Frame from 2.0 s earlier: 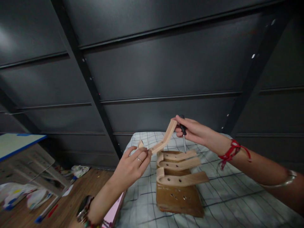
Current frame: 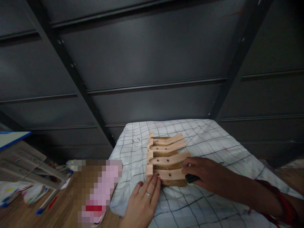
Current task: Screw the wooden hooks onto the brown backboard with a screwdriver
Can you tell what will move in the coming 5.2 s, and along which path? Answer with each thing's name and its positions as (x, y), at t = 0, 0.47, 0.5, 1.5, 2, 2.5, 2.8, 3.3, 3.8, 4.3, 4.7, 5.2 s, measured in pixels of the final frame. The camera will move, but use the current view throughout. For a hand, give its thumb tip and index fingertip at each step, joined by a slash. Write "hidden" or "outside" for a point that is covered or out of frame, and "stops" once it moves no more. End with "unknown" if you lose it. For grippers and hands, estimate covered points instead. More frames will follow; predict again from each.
black-handled screwdriver: (190, 179) (190, 178) (190, 178) (196, 172) (189, 112) (158, 119) (160, 122) (163, 118) (187, 139) (190, 151) (186, 155) (184, 161)
small metal screw: hidden hidden hidden hidden hidden hidden hidden (145, 135) (157, 151) (170, 163) hidden hidden
left hand: (152, 194)/(160, 180) (154, 194)/(160, 180) (154, 194)/(160, 180) (153, 198)/(160, 183) (127, 144)/(129, 140) (142, 140)/(142, 137) (141, 139)/(142, 136) (145, 134)/(145, 135) (156, 150)/(157, 151) (169, 165)/(172, 166) (170, 170)/(173, 167) (171, 174)/(175, 176)
right hand: (195, 178)/(184, 178) (195, 178)/(185, 179) (194, 177)/(185, 179) (196, 176)/(186, 172) (173, 108)/(178, 112) (154, 117)/(157, 118) (155, 121)/(158, 121) (159, 118)/(161, 116) (178, 143)/(180, 141) (182, 155)/(184, 153) (177, 162)/(182, 161) (178, 167)/(181, 167)

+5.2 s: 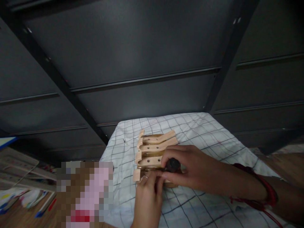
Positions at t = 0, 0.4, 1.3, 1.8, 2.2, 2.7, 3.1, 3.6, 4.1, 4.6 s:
black-handled screwdriver: (171, 166) (165, 163) (161, 166) (165, 169) (164, 165) (164, 164) (163, 166) (165, 175) (168, 170) (167, 168)
curved wooden hook: (159, 174) (161, 177) (162, 178) (163, 178) (164, 178) (165, 179) (165, 179) (164, 181) (164, 176) (165, 175)
left hand: (160, 177)/(165, 178) (159, 176)/(163, 176) (160, 178)/(160, 174) (161, 179)/(161, 174) (159, 177)/(163, 176) (158, 178)/(163, 180) (157, 177)/(162, 180) (156, 179)/(163, 180) (157, 176)/(163, 176) (157, 176)/(163, 177)
right hand: (164, 174)/(166, 174) (160, 170)/(161, 169) (159, 166)/(160, 170) (160, 169)/(164, 173) (160, 168)/(162, 170) (157, 165)/(163, 168) (155, 166)/(161, 171) (156, 172)/(162, 179) (159, 167)/(164, 174) (157, 165)/(163, 172)

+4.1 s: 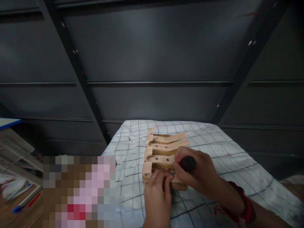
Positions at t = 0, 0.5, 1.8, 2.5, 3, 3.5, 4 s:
black-handled screwdriver: (186, 165) (185, 163) (179, 163) (179, 160) (179, 163) (177, 166) (177, 162)
left hand: (166, 175)/(173, 177) (166, 175)/(173, 177) (168, 176)/(172, 172) stops
right hand: (175, 162)/(181, 169) (173, 159)/(180, 167) (173, 163)/(169, 161) (172, 162)/(170, 157) (174, 162)/(171, 159) (177, 161)/(165, 157) (177, 165)/(161, 151)

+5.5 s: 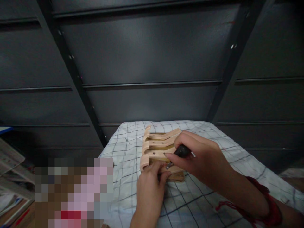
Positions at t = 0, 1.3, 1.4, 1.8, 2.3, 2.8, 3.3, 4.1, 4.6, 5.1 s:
black-handled screwdriver: (179, 154) (175, 151) (174, 149) (180, 158) (179, 158) (176, 155) (174, 156) (180, 155) (177, 154) (177, 152)
small metal screw: (167, 167) (166, 167) (166, 168) (164, 164) (164, 161) (164, 160) (164, 162) (163, 162) (163, 163) (164, 164)
right hand: (169, 148)/(175, 154) (173, 150)/(174, 151) (172, 148)/(167, 144) (173, 156)/(181, 158) (178, 156)/(181, 158) (179, 158)/(170, 152) (179, 156)/(163, 148) (176, 155)/(184, 155) (167, 153)/(172, 154) (168, 155)/(172, 157)

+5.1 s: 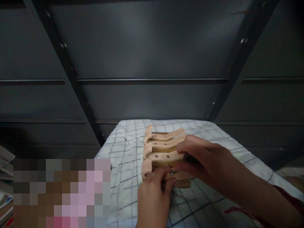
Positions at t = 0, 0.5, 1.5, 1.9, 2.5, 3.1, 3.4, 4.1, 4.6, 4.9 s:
black-handled screwdriver: (188, 159) (188, 159) (189, 161) (188, 161) (185, 162) (190, 161) (185, 166) (188, 167) (183, 163) (191, 166)
right hand: (177, 162)/(181, 165) (175, 163)/(181, 164) (177, 165)/(185, 170) (174, 165)/(189, 165) (182, 156)/(188, 161) (178, 162)/(184, 164) (182, 171)/(172, 166) (191, 167)/(188, 172) (182, 163)/(165, 158) (180, 163)/(182, 162)

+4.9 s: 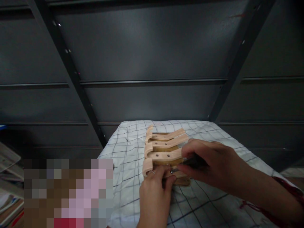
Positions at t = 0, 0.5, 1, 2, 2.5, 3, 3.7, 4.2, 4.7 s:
black-handled screwdriver: (189, 163) (186, 165) (186, 165) (187, 167) (182, 165) (185, 165) (185, 166) (183, 164) (182, 169)
left hand: (170, 176)/(171, 171) (170, 175)/(172, 170) (170, 176)/(171, 170) (171, 175)/(172, 170) (170, 176)/(172, 170) (169, 175)/(172, 169) (168, 183)/(173, 170) (156, 183)/(166, 173) (154, 182)/(165, 172)
right hand: (179, 161)/(181, 159) (183, 168)/(184, 168) (188, 168)/(191, 172) (184, 169)/(181, 173) (180, 167)/(178, 168) (184, 168)/(182, 167) (181, 168)/(181, 170) (185, 165)/(185, 167) (183, 169)/(182, 175)

